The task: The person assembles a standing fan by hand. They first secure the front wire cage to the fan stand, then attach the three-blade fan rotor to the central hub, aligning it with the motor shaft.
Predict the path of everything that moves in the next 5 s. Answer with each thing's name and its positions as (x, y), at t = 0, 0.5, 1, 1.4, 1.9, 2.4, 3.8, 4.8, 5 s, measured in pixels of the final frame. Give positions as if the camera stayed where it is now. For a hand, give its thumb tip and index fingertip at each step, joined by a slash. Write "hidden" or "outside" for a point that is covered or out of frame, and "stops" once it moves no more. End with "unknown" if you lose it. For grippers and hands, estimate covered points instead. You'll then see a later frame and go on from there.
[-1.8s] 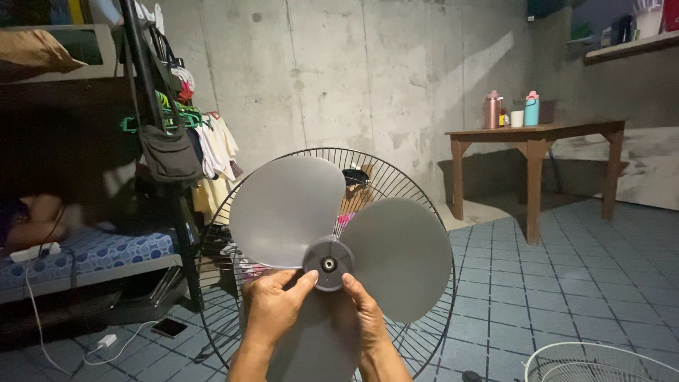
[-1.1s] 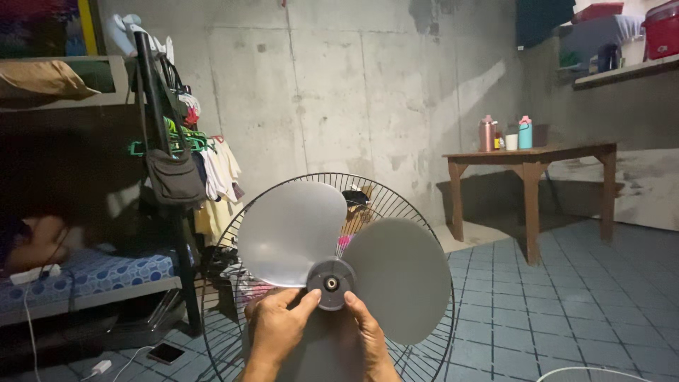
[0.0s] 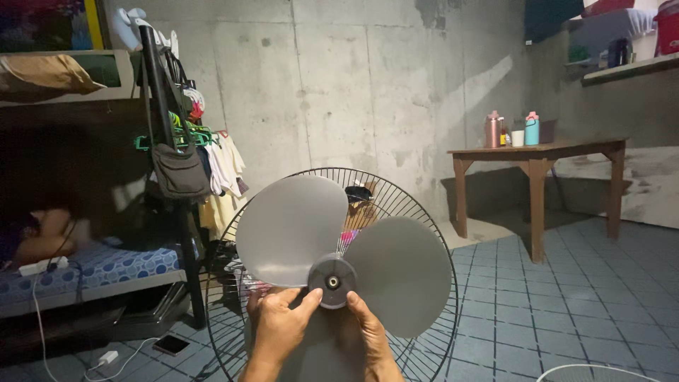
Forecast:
left hand: (318, 293)/(312, 289) (316, 289)/(308, 283) (316, 286)/(309, 288) (316, 292)/(308, 290) (316, 286)/(307, 290) (315, 284)/(305, 287) (319, 289)/(306, 303) (314, 294)/(308, 299) (316, 291)/(307, 306)
right hand: (352, 293)/(327, 285) (351, 294)/(327, 289) (351, 290)/(327, 293) (348, 320)/(346, 309) (346, 297)/(350, 298) (346, 300)/(349, 301) (350, 307)/(348, 308) (367, 327)/(348, 317) (351, 320)/(339, 306)

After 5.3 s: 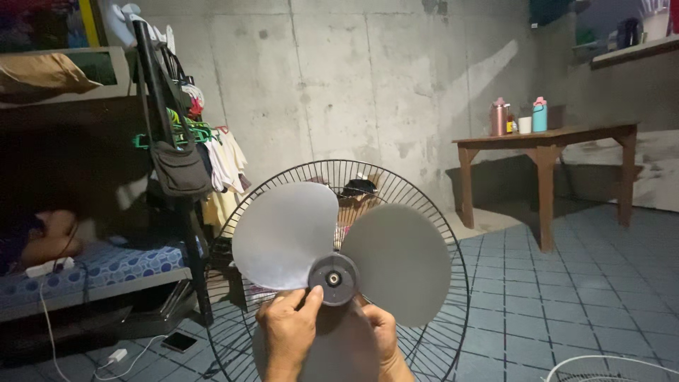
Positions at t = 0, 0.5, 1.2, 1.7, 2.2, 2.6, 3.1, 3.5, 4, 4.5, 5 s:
gray three-blade fan rotor: (333, 279) (330, 276) (307, 265) (306, 265) (314, 266) (336, 277) (332, 278) (333, 278) (329, 278) stops
left hand: (318, 291)/(309, 303) (315, 290)/(306, 299) (289, 280)/(283, 291) (289, 282)/(285, 294) (299, 281)/(295, 289) (316, 294)/(319, 286) (316, 289)/(308, 293) (317, 290)/(308, 293) (314, 291)/(309, 292) (316, 284)/(305, 292) (314, 281)/(303, 290)
right hand: (349, 320)/(348, 321) (348, 310)/(343, 307) (338, 286)/(330, 273) (333, 284)/(332, 287) (332, 288)/(330, 279) (370, 312)/(344, 301) (368, 318)/(344, 288) (365, 314)/(341, 288) (362, 318)/(337, 291) (362, 303)/(336, 295) (355, 306)/(335, 289)

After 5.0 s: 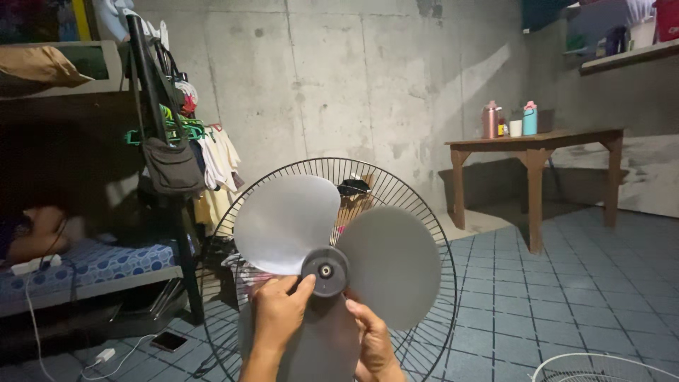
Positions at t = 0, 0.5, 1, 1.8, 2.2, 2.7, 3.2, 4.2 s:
gray three-blade fan rotor: (325, 271) (325, 270) (326, 276) (328, 270) (329, 272) (330, 273) (325, 269) (341, 261)
left hand: (311, 279)/(300, 287) (311, 280)/(297, 294) (313, 283)/(300, 294) (313, 279)/(303, 286) (313, 284)/(304, 287) (275, 302)/(270, 309) (269, 301)/(234, 264) (248, 303)/(246, 278)
right hand: (351, 303)/(332, 286) (350, 309)/(330, 290) (347, 342)/(339, 318) (349, 328)/(357, 301) (333, 299)/(349, 257) (319, 305)/(336, 244) (318, 299)/(336, 244) (328, 283)/(361, 240)

